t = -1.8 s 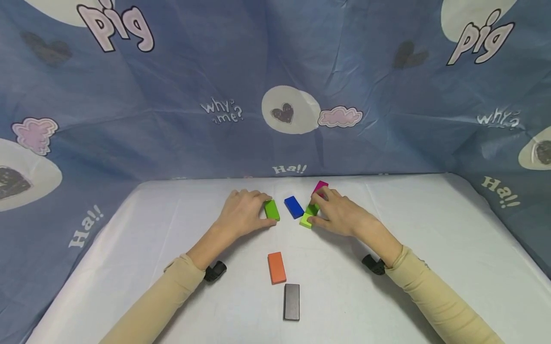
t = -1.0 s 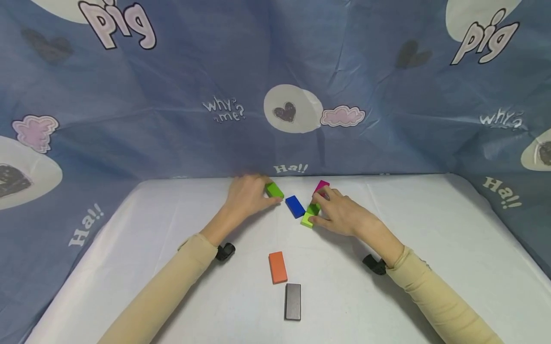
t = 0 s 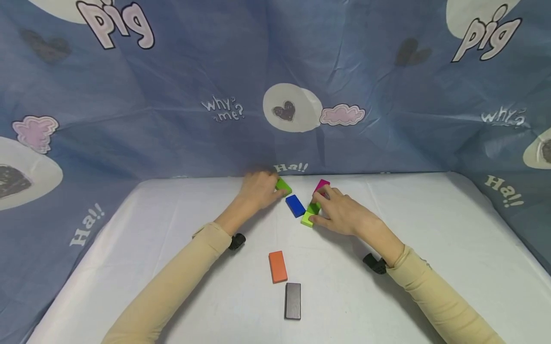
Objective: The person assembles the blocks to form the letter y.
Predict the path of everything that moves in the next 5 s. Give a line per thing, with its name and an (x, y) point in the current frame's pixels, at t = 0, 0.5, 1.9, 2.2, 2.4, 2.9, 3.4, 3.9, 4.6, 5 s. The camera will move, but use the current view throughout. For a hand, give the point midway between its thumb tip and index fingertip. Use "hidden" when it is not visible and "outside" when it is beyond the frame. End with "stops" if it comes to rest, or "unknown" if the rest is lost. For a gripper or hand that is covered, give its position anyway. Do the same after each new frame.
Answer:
orange block: (277, 267) (277, 267) (277, 267) (277, 267) (277, 267) (277, 267) (279, 267) (283, 257) (291, 243) (300, 237)
left hand: (276, 188) (280, 188) (278, 195) (279, 208) (279, 220) (280, 257) (274, 272) (273, 259) (282, 252) (292, 249)

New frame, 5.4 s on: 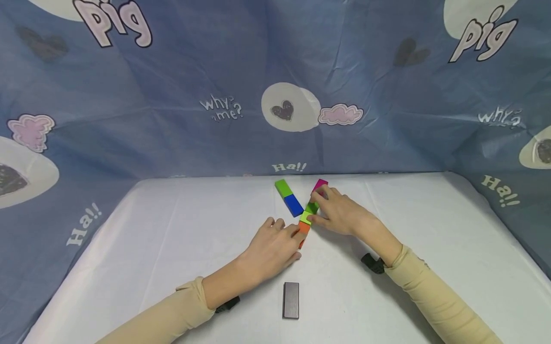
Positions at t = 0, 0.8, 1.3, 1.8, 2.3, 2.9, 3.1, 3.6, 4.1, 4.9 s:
dark gray block: (291, 300) (291, 300) (291, 300) (291, 300) (286, 270) (288, 259) stops
left hand: (294, 247) (295, 245) (294, 255) (289, 293) (286, 268) (285, 266) (286, 265) (290, 262) (291, 264) (283, 247)
right hand: (304, 211) (304, 211) (304, 212) (304, 212) (304, 212) (304, 212) (304, 212) (304, 212) (304, 211) (314, 197)

